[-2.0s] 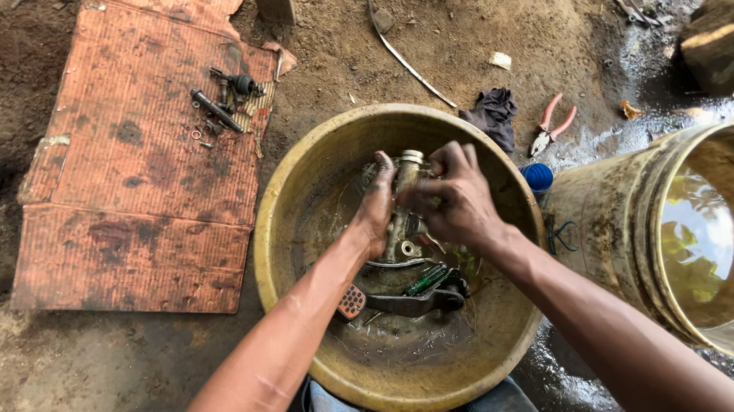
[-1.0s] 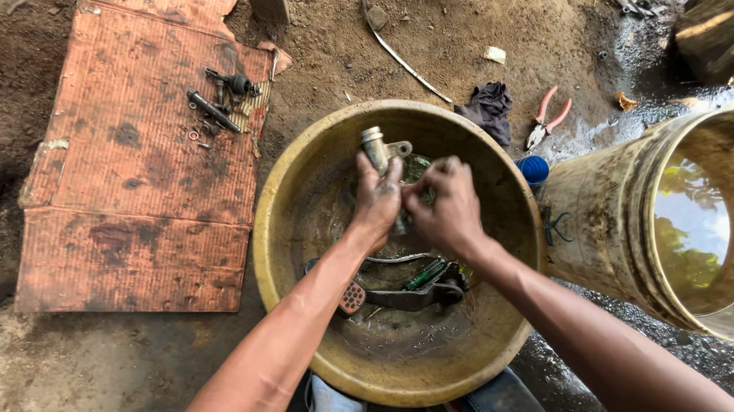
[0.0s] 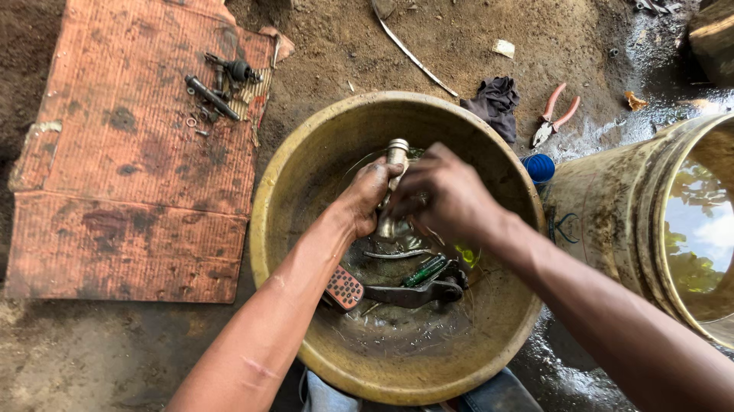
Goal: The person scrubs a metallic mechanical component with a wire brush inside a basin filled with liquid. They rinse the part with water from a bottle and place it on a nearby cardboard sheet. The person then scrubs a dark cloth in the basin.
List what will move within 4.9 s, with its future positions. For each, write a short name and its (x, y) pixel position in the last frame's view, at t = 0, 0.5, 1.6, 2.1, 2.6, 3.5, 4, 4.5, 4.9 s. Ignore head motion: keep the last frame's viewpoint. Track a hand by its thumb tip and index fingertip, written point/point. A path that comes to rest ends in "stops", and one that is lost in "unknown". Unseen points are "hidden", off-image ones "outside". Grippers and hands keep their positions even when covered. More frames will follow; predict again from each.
silver metal master cylinder: (392, 187) (397, 194) (394, 193) (384, 196) (379, 203) (387, 196) (400, 179) (388, 164) (387, 166)
left hand: (398, 168)/(407, 167) (401, 152)/(411, 172) (389, 180)/(401, 177) (374, 190)/(400, 188) (383, 185)/(400, 191) (389, 178)/(408, 182) (396, 175)/(407, 170) (397, 166)/(386, 150) (403, 166)/(391, 149)
right hand: (416, 209)/(396, 202) (425, 163)/(418, 152) (415, 190)/(408, 182) (414, 179)/(402, 176) (405, 204)/(390, 195) (406, 219)/(401, 209) (429, 190)/(427, 182) (421, 198)/(417, 184) (411, 205)/(417, 191)

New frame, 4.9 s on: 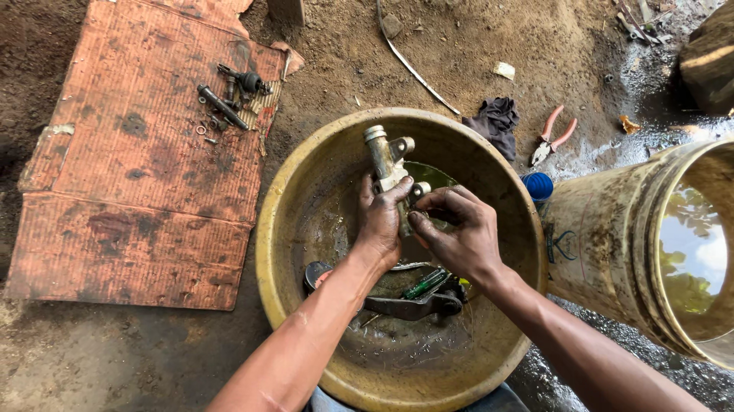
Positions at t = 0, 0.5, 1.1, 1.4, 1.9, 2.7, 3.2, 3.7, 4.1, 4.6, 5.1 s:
silver metal master cylinder: (391, 177) (386, 177) (394, 180) (398, 186) (392, 190) (387, 187) (385, 188) (386, 186) (394, 188) (400, 193) (405, 194)
left hand: (407, 178)/(395, 161) (404, 182)/(386, 164) (415, 191)/(388, 161) (414, 198)/(392, 163) (400, 186)/(410, 184) (396, 166)/(399, 177) (398, 176)/(395, 170) (399, 171)/(388, 171) (384, 170)/(400, 177) (396, 171)/(415, 177) (404, 178)/(418, 187)
right hand: (415, 216)/(421, 203) (416, 223)/(411, 211) (417, 214)/(451, 172) (425, 224)/(445, 177) (434, 222)/(423, 212) (412, 206)/(411, 203) (412, 205)/(414, 206) (419, 209)/(420, 205) (442, 227)/(434, 218) (417, 196)/(416, 185) (419, 178)/(423, 177)

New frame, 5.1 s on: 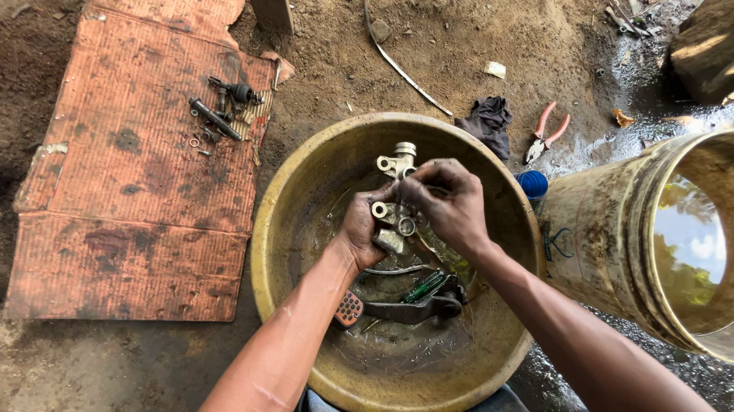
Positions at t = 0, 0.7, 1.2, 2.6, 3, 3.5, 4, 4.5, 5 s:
left hand: (394, 182)/(409, 191) (378, 181)/(402, 180) (370, 168)/(403, 180) (382, 172)/(398, 182) (395, 185)/(400, 193) (394, 182)/(399, 192) (397, 186)/(407, 193) stops
right hand: (408, 182)/(413, 180) (405, 197)/(415, 200) (450, 227)/(454, 216) (400, 216)/(402, 211) (408, 207)/(408, 204) (408, 213)/(402, 212) (405, 215)/(404, 204) (405, 210)/(407, 207) (401, 212)/(401, 212)

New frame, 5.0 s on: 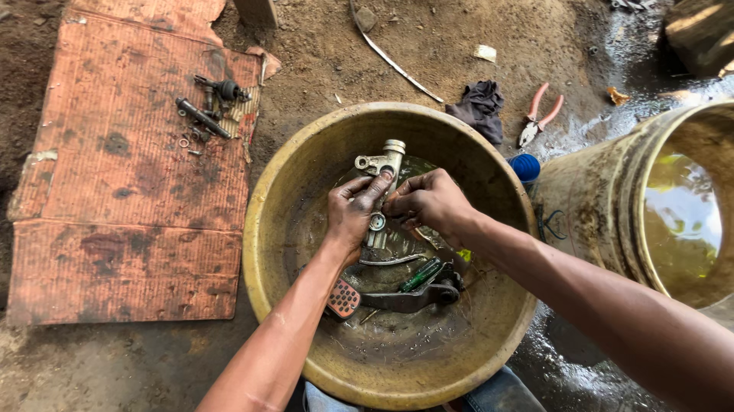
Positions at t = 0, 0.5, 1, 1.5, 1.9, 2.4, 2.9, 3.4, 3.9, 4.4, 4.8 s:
silver metal master cylinder: (383, 193) (383, 180) (380, 187) (362, 187) (380, 207) (403, 186) (406, 203) (412, 231) (385, 238) (394, 206) (415, 183)
blue plastic bottle: (524, 167) (524, 167) (524, 167) (524, 167) (543, 199) (579, 263) (531, 318) outside outside (731, 271) (568, 354)
left hand: (388, 179)/(389, 181) (382, 174)/(385, 172) (360, 153)/(387, 166) (382, 197)/(368, 185) (391, 205)/(386, 176) (425, 204)/(423, 182) (425, 241)/(413, 173) (397, 219)/(409, 180) (383, 192)/(398, 183) (414, 184)/(421, 179) (420, 200)/(419, 171)
right hand: (388, 204)/(388, 205) (396, 190)/(394, 192) (450, 193)/(441, 181) (527, 181)/(527, 178) (516, 178)/(534, 186) (577, 215)/(542, 200) (470, 287)/(443, 255) (690, 218)/(703, 185) (611, 222)/(608, 222) (720, 241)/(707, 215) (469, 298)/(524, 304)

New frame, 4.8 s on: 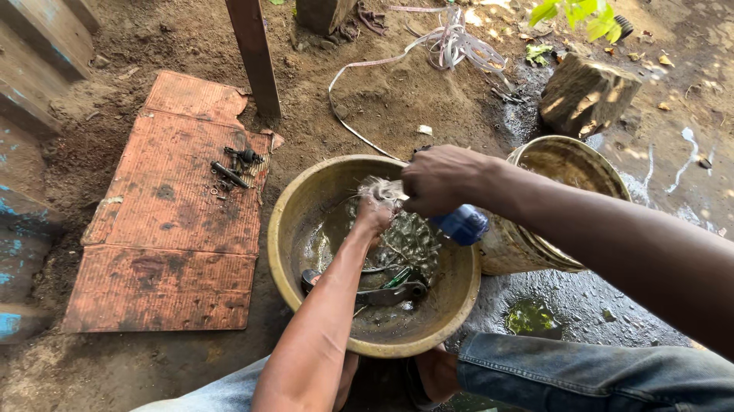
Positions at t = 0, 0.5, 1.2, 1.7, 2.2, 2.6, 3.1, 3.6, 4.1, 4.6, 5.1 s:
silver metal master cylinder: (384, 195) (389, 190) (369, 197) (377, 191) (389, 189) (381, 205) (384, 193) (412, 174) (384, 144) (414, 142) (356, 147)
blue plastic bottle: (460, 222) (463, 209) (509, 201) (534, 197) (487, 198) (457, 213) (462, 195) (499, 190) (581, 194) (592, 205) (551, 176)
left hand: (389, 206)/(386, 187) (389, 201)/(401, 185) (361, 179)/(372, 173) (368, 174)/(376, 166) (379, 172)/(392, 167) (354, 170)/(379, 166) (375, 178)/(383, 179) (391, 195)/(399, 160) (388, 191)/(427, 186) (401, 163)/(420, 159) (395, 162)/(431, 138)
right hand: (406, 200)/(435, 203) (410, 197)/(428, 190) (539, 210)/(539, 215) (532, 185)/(529, 187) (449, 171)/(459, 172) (402, 195)/(411, 185) (403, 177)/(421, 176) (442, 168)/(467, 163) (536, 167)/(560, 168) (551, 177)/(570, 175) (525, 135)/(545, 147)

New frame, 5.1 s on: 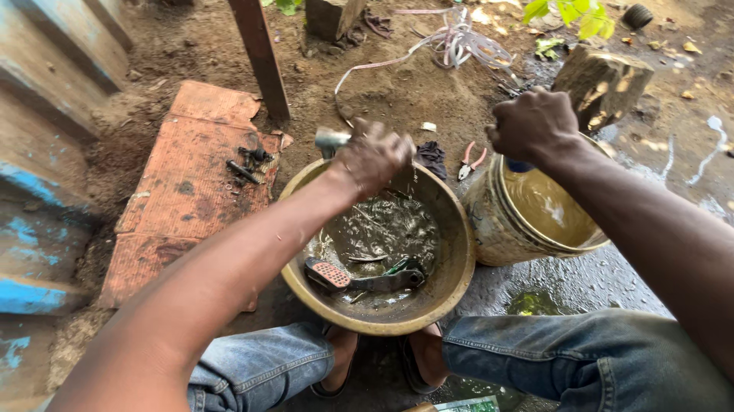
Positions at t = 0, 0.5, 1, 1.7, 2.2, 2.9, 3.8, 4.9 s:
silver metal master cylinder: (335, 141) (322, 158) (181, 195) (175, 196) stops
blue plastic bottle: (518, 162) (437, 159) (410, 165) (418, 165) (485, 151) (530, 216) (527, 152) (532, 185)
black pedal arm with orange pad: (367, 283) (367, 283) (367, 283) (367, 283) (367, 283) (352, 274) (375, 196) (349, 214)
left hand: (375, 155)/(406, 132) (318, 130)/(312, 115) (152, 184)/(148, 191) (201, 191)/(183, 181) (336, 249)/(336, 231) (386, 280)/(386, 271) (384, 192)/(373, 198) (348, 156)/(364, 177)
right hand: (493, 126)/(514, 136) (403, 134)/(421, 131) (383, 145)/(397, 143) (385, 146)/(404, 143) (449, 134)/(458, 118) (508, 201)/(501, 200) (498, 128)/(499, 121) (488, 170)/(494, 164)

